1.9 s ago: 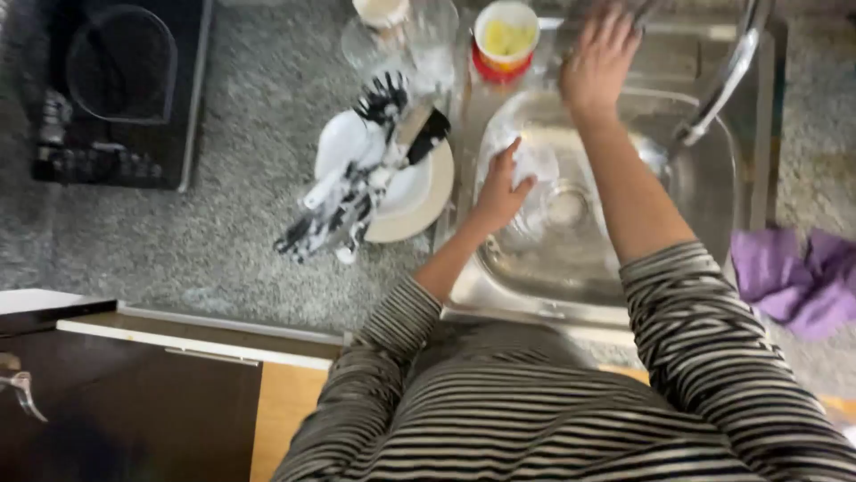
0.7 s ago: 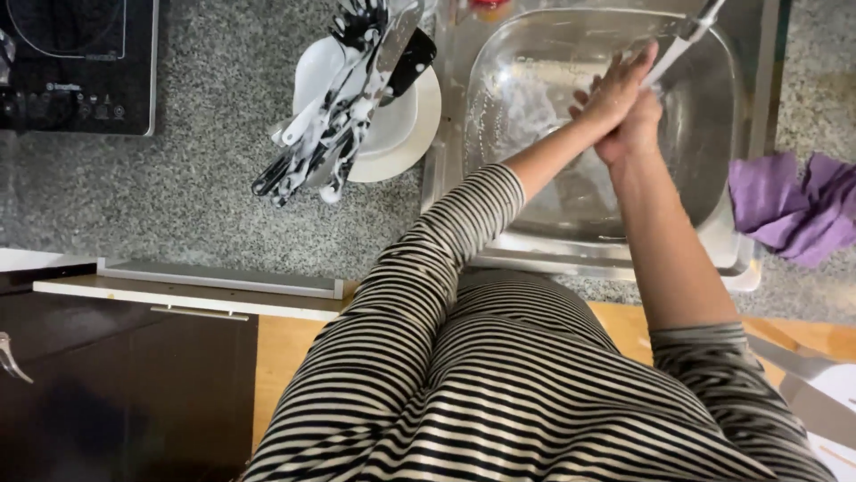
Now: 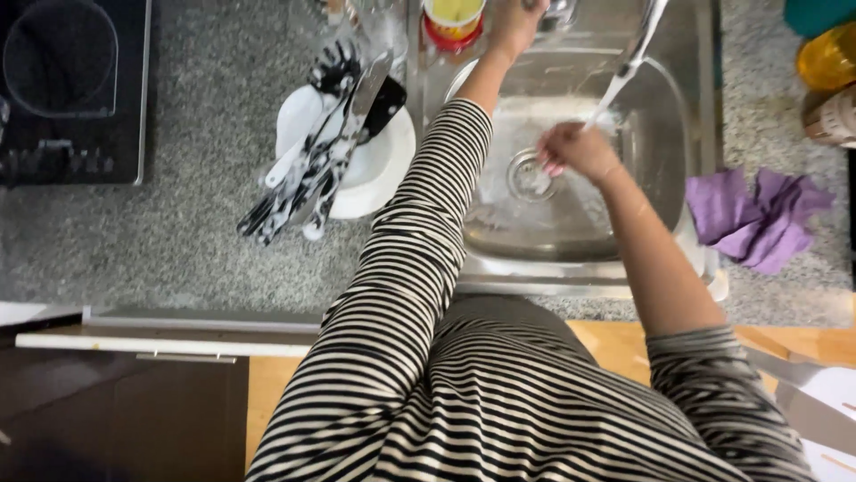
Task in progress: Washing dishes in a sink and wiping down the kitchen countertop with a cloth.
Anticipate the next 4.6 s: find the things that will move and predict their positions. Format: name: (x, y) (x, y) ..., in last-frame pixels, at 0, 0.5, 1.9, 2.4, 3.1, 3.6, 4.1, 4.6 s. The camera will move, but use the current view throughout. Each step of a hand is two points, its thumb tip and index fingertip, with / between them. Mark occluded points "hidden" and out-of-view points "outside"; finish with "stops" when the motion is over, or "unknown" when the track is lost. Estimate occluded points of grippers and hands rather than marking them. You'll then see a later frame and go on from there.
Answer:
stack of white dishes with utensils: (345, 150) (345, 150) (432, 153) (544, 158) (535, 162) stops
black pasta server: (308, 134) (308, 134) (407, 143) (529, 147) (525, 159) (519, 152) stops
black-handled kitchen knife: (348, 141) (348, 141) (436, 158) (562, 207) (537, 210) (530, 222) (558, 201) (568, 204)
clear drinking glass: (316, 19) (316, 19) (316, 19) (316, 19) (316, 19) (316, 19) (336, 67) (419, 95)
left hand: (547, 1)/(537, 5) (529, 21)/(528, 9) (400, 148)/(379, 118) (533, 150)/(485, 135) (519, 142)/(481, 110) (411, 43)/(355, 26) (334, 66)/(326, 50) (419, 104)/(415, 99)
right hand: (550, 136)/(540, 148) (562, 123)/(553, 113) (479, 159)/(488, 148) (581, 164)/(587, 163) (569, 180)/(604, 163) (539, 228)/(524, 220) (554, 207)/(553, 205) (599, 213)/(575, 200)

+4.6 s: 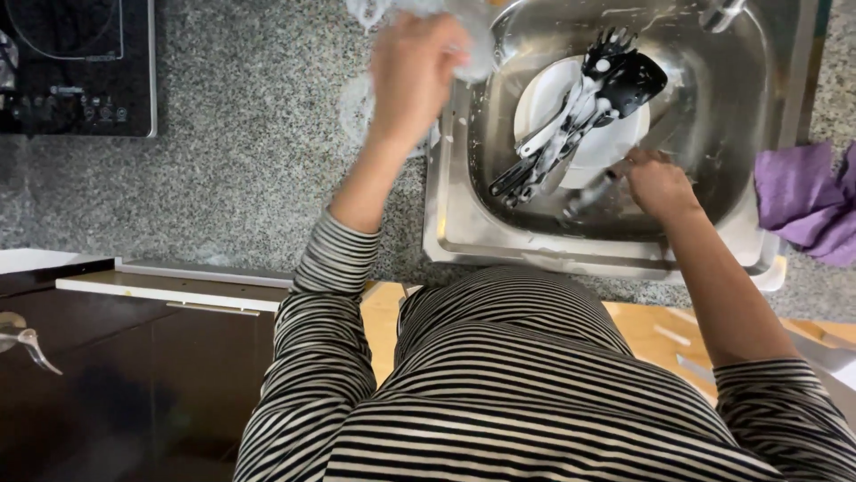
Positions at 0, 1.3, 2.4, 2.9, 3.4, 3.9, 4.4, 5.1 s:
clear drinking glass: (461, 40) (646, 180) (652, 176) (652, 176) (652, 176) (646, 179) (644, 184) (652, 178)
clear drinking glass: hidden outside (716, 68) (689, 103) stops
brown and white coffee mug: hidden hidden hidden outside outside (525, 53) (512, 82) (509, 99)
left hand: (463, 52)/(459, 46) (490, 7)/(517, 11) outside outside outside (520, 84)/(529, 72) (511, 96)/(517, 103) (509, 78)/(518, 52)
right hand: (653, 184)/(625, 167) (649, 158)/(673, 162) (699, 74)/(737, 78) (667, 102)/(687, 77) (677, 126)/(700, 97) (654, 171)/(662, 151) (630, 189)/(641, 171) (716, 182)/(716, 165)

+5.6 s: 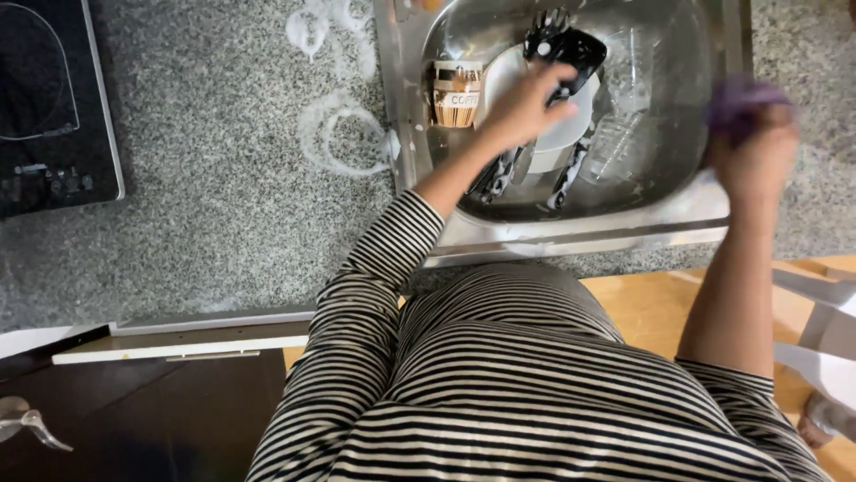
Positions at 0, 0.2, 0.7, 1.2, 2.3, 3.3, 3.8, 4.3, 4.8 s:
purple cloth: (746, 110) (597, 98) (506, 123) (506, 114) (559, 112) (580, 100) (576, 84) (600, 47) (579, 61)
left hand: (572, 110)/(572, 76) (578, 92)/(580, 81) (528, 121)/(520, 108) (527, 119)/(510, 110) (574, 100)/(577, 90) (565, 42)/(578, 70) (542, 32)/(559, 27) (556, 34)/(562, 23) (559, 20)/(582, 23)
right hand: (724, 142)/(740, 115) (620, 104)/(626, 79) outside outside (554, 49)/(581, 65) (595, 42)/(589, 69) (595, 52)/(591, 48) (613, 28)/(604, 22) (597, 11)/(595, 32)

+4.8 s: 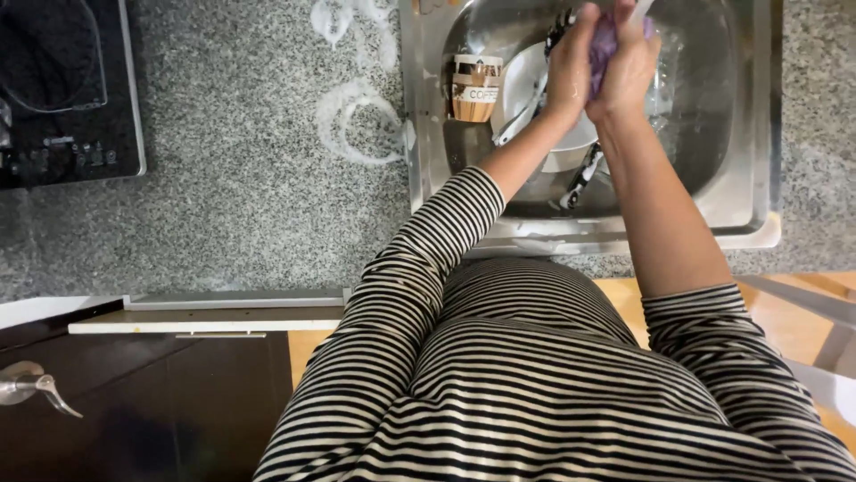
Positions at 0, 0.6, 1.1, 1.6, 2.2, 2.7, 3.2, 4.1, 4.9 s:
purple cloth: (605, 48) (625, 55) (579, 98) (459, 134) (284, 160) (404, 90) (321, 158) (296, 83) outside
left hand: (585, 13)/(608, 17) (596, 46)/(614, 49) (570, 88)/(580, 75) (417, 129)/(429, 99) (303, 167)/(290, 143) (316, 170)/(285, 142) (322, 166)/(308, 143) (327, 157)/(283, 117) (349, 107)/(322, 63)
right hand: (625, 2)/(622, 25) (643, 15)/(637, 20) (573, 60)/(589, 98) (464, 141)/(468, 111) (284, 212)/(256, 171) (393, 99)/(390, 63) (321, 202)/(298, 173) (281, 119)/(266, 88) outside

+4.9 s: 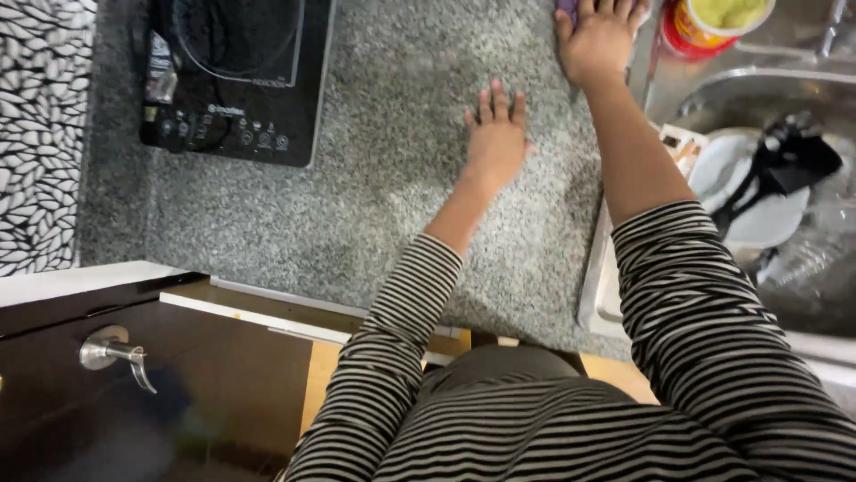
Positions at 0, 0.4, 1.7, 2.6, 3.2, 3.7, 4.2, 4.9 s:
black pasta server: (744, 190) (744, 190) (744, 190) (744, 190) (744, 190) (744, 190) (736, 194) (713, 198)
purple cloth: (588, 13) (603, 110) (774, 252) outside outside outside stops
left hand: (530, 143)/(516, 91) (522, 138)/(514, 90) (668, 222)/(682, 190) (831, 156)/(831, 145) outside (800, 212)/(801, 191) (818, 187)/(798, 158) (751, 189)/(754, 195)
right hand: (559, 11)/outside (555, 120)/(585, 81) (729, 229)/(719, 218) outside outside (800, 234)/(828, 227) (821, 201)/(805, 197) outside

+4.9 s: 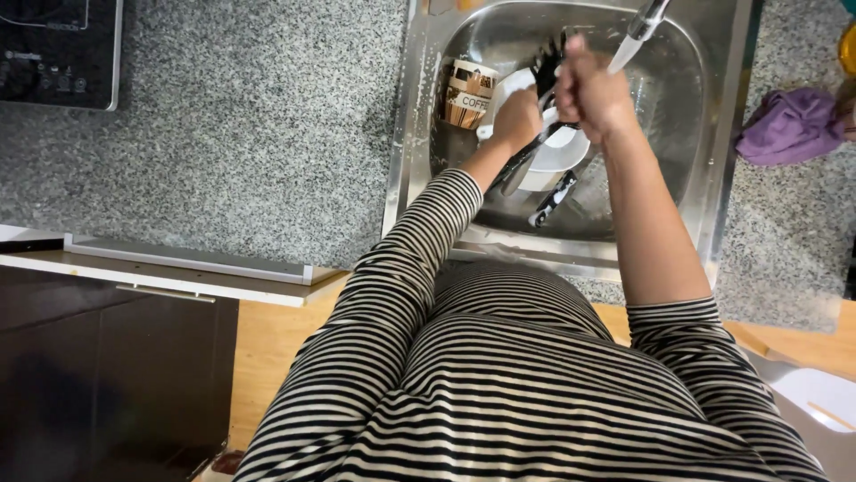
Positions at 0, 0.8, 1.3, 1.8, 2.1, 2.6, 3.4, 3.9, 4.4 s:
black pasta server: (524, 120) (501, 116) (496, 98) (548, 49) (569, 36) (545, 67) (546, 63) (615, 142) (628, 150)
left hand: (544, 106)/(550, 112) (563, 89)/(543, 114) (552, 95)/(528, 110) (537, 64)/(554, 61) (557, 86)/(534, 46) (582, 90)/(588, 84) (572, 66)/(580, 52) (586, 107)/(613, 111) (552, 82)/(569, 79)
right hand: (579, 40)/(570, 86) (584, 79)/(581, 48) (582, 70)/(572, 50) (571, 106)/(555, 99) (589, 93)/(595, 90) (618, 107)/(614, 109) (600, 106)/(596, 90) (681, 178)/(668, 179) (697, 207)/(695, 177)

